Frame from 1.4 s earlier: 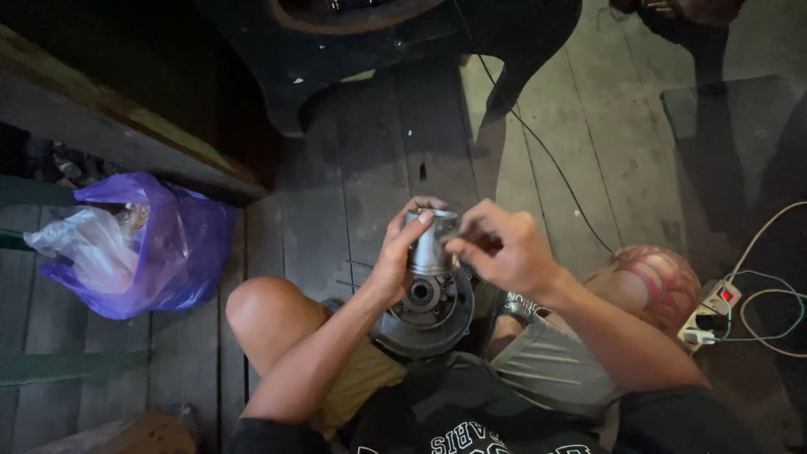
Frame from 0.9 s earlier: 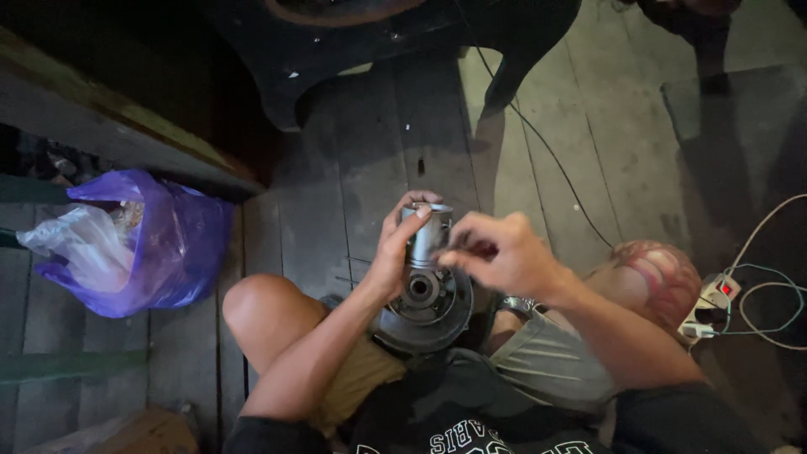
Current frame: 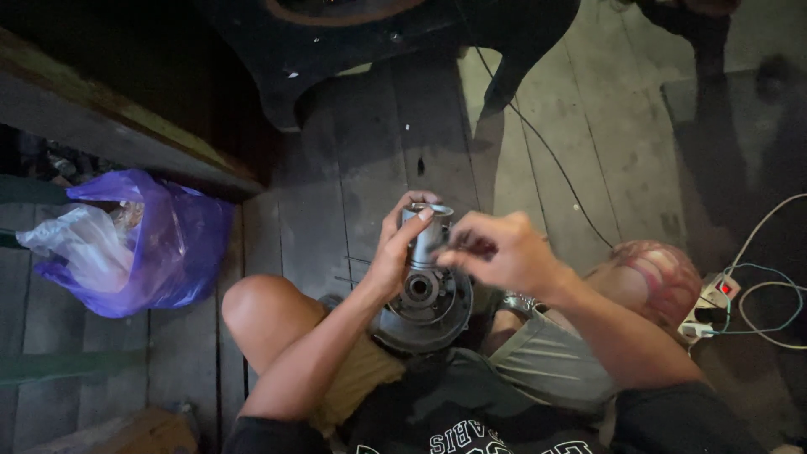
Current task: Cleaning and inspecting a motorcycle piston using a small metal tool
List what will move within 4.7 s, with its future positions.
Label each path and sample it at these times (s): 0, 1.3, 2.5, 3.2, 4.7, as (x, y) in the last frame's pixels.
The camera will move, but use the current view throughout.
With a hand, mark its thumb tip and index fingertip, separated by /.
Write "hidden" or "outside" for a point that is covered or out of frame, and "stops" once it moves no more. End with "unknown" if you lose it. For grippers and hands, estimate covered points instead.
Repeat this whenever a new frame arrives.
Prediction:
small thin reddish metal tool: (448, 247) (453, 234) (450, 240) (465, 229) (453, 228)
right hand: (435, 259)/(449, 250) (438, 246)/(453, 234) (435, 255)/(448, 241) (447, 236)/(461, 220) (443, 236)/(462, 233)

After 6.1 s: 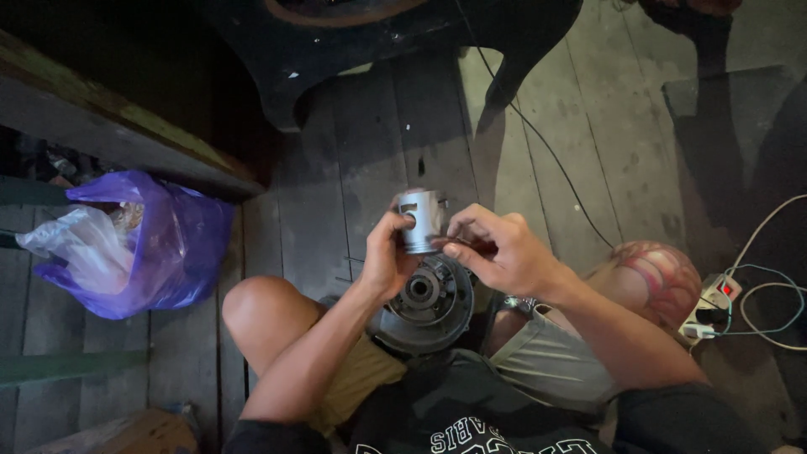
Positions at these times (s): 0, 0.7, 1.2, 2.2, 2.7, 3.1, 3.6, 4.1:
small thin reddish metal tool: (456, 242) (454, 231) (455, 240) (449, 252) (468, 214) (443, 248) (463, 226) (450, 242)
left hand: (412, 224)/(417, 199) (411, 209)/(422, 199) (419, 216)/(434, 192) (418, 222)/(439, 192) (422, 218)/(438, 191) (420, 216)/(433, 191) (423, 221)/(438, 190) (422, 216)/(430, 185)
right hand: (443, 245)/(447, 233) (445, 240)/(448, 231) (438, 252)/(442, 236) (437, 255)/(443, 244) (452, 229)/(462, 221) (432, 259)/(440, 249) (452, 231)/(460, 223) (438, 247)/(445, 237)

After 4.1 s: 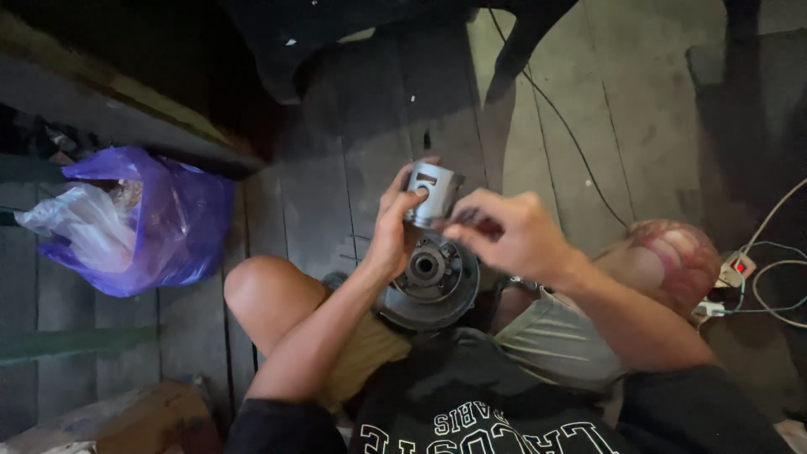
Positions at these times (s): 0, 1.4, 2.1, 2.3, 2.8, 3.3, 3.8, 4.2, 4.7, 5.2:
silver motorcycle piston: (432, 195) (439, 195) (438, 197) (440, 195) (437, 194) (438, 196) (436, 197) (431, 198) (429, 198) (379, 167)
small thin reddish metal tool: (456, 222) (458, 217) (457, 226) (473, 201) (472, 203) (457, 223) (469, 203) (460, 224) (458, 223) (379, 194)
left hand: (427, 194)/(436, 161) (437, 194)/(445, 159) (433, 205)/(443, 160) (438, 201)/(446, 156) (436, 201)/(442, 155) (433, 201)/(441, 157) (430, 202)/(440, 158) (422, 198)/(433, 165) (424, 189)/(421, 168) (359, 178)/(374, 176)
right hand: (444, 226)/(452, 216) (450, 228)/(455, 217) (441, 236)/(451, 221) (459, 209)/(470, 198) (459, 209)/(468, 199) (449, 232)/(457, 217) (461, 214)/(467, 207) (448, 234)/(459, 230) (451, 236)/(458, 225) (360, 214)/(374, 194)

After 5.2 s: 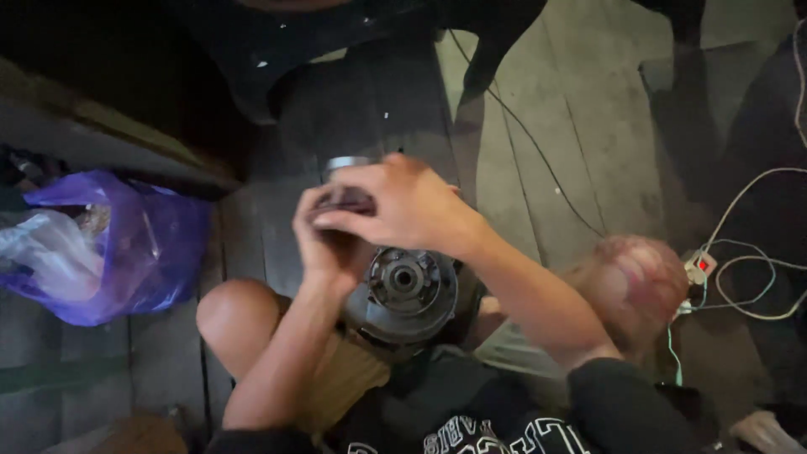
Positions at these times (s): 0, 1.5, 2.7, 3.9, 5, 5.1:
silver motorcycle piston: (348, 180) (384, 220) (406, 228) stops
small thin reddish metal tool: (343, 206) (418, 217) (432, 241) (432, 239) (441, 219) (431, 240)
left hand: (328, 192)/(343, 189) (369, 213)/(384, 208) (393, 219)/(406, 221) (395, 217)/(409, 208) (387, 213)/(403, 190) (381, 211)/(404, 188)
right hand: (324, 226)/(339, 206) (425, 229)/(432, 224) (432, 247)/(440, 243) (431, 248)/(429, 243) (438, 226)/(446, 220) (427, 245)/(431, 239)

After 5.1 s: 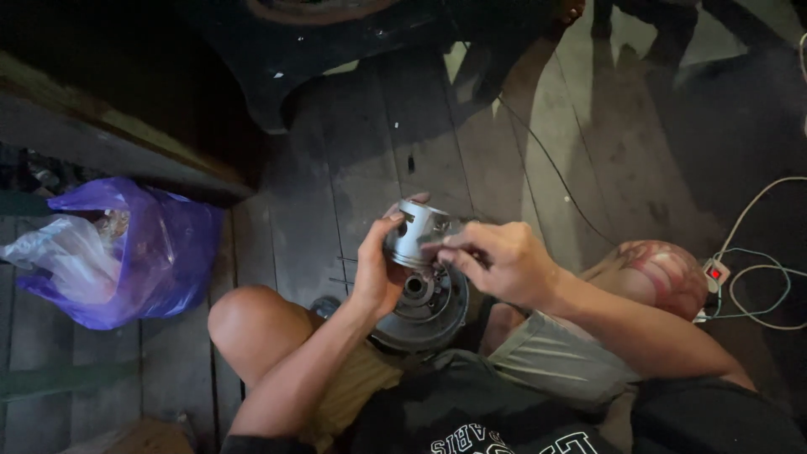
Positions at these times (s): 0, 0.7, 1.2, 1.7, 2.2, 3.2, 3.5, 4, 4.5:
silver motorcycle piston: (417, 233) (426, 234) (426, 231) (423, 220) (425, 209) (416, 219) (416, 219) (329, 174) (396, 204)
small thin reddish metal tool: (448, 246) (456, 236) (465, 230) (463, 217) (451, 215) (451, 223) (452, 224) (438, 218) (428, 228)
left hand: (398, 218)/(418, 196) (417, 219)/(433, 193) (436, 242)/(426, 189) (445, 246)/(410, 184) (438, 236)/(410, 177) (427, 231)/(397, 204) (429, 232)/(396, 201) (350, 185)/(286, 146) (413, 226)/(376, 169)
right hand: (444, 252)/(448, 245) (453, 243)/(457, 235) (453, 232)/(462, 227) (465, 226)/(471, 221) (453, 223)/(459, 220) (461, 225)/(466, 257) (455, 227)/(473, 259) (465, 235)/(472, 246) (452, 242)/(456, 252)

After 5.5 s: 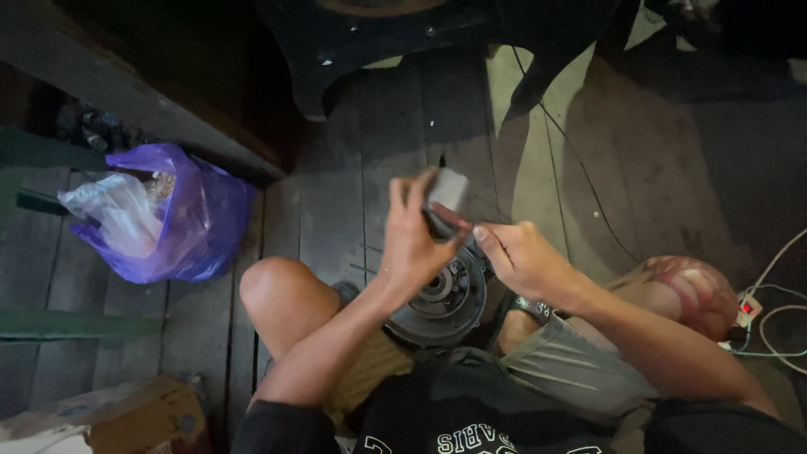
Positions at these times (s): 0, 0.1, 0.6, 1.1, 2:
silver motorcycle piston: (445, 201) (450, 204) (425, 191) (442, 211) (437, 220)
left hand: (463, 236)/(435, 173) (467, 241)/(445, 173) (438, 222)/(414, 158) (452, 245)/(435, 181) (452, 251)/(434, 197)

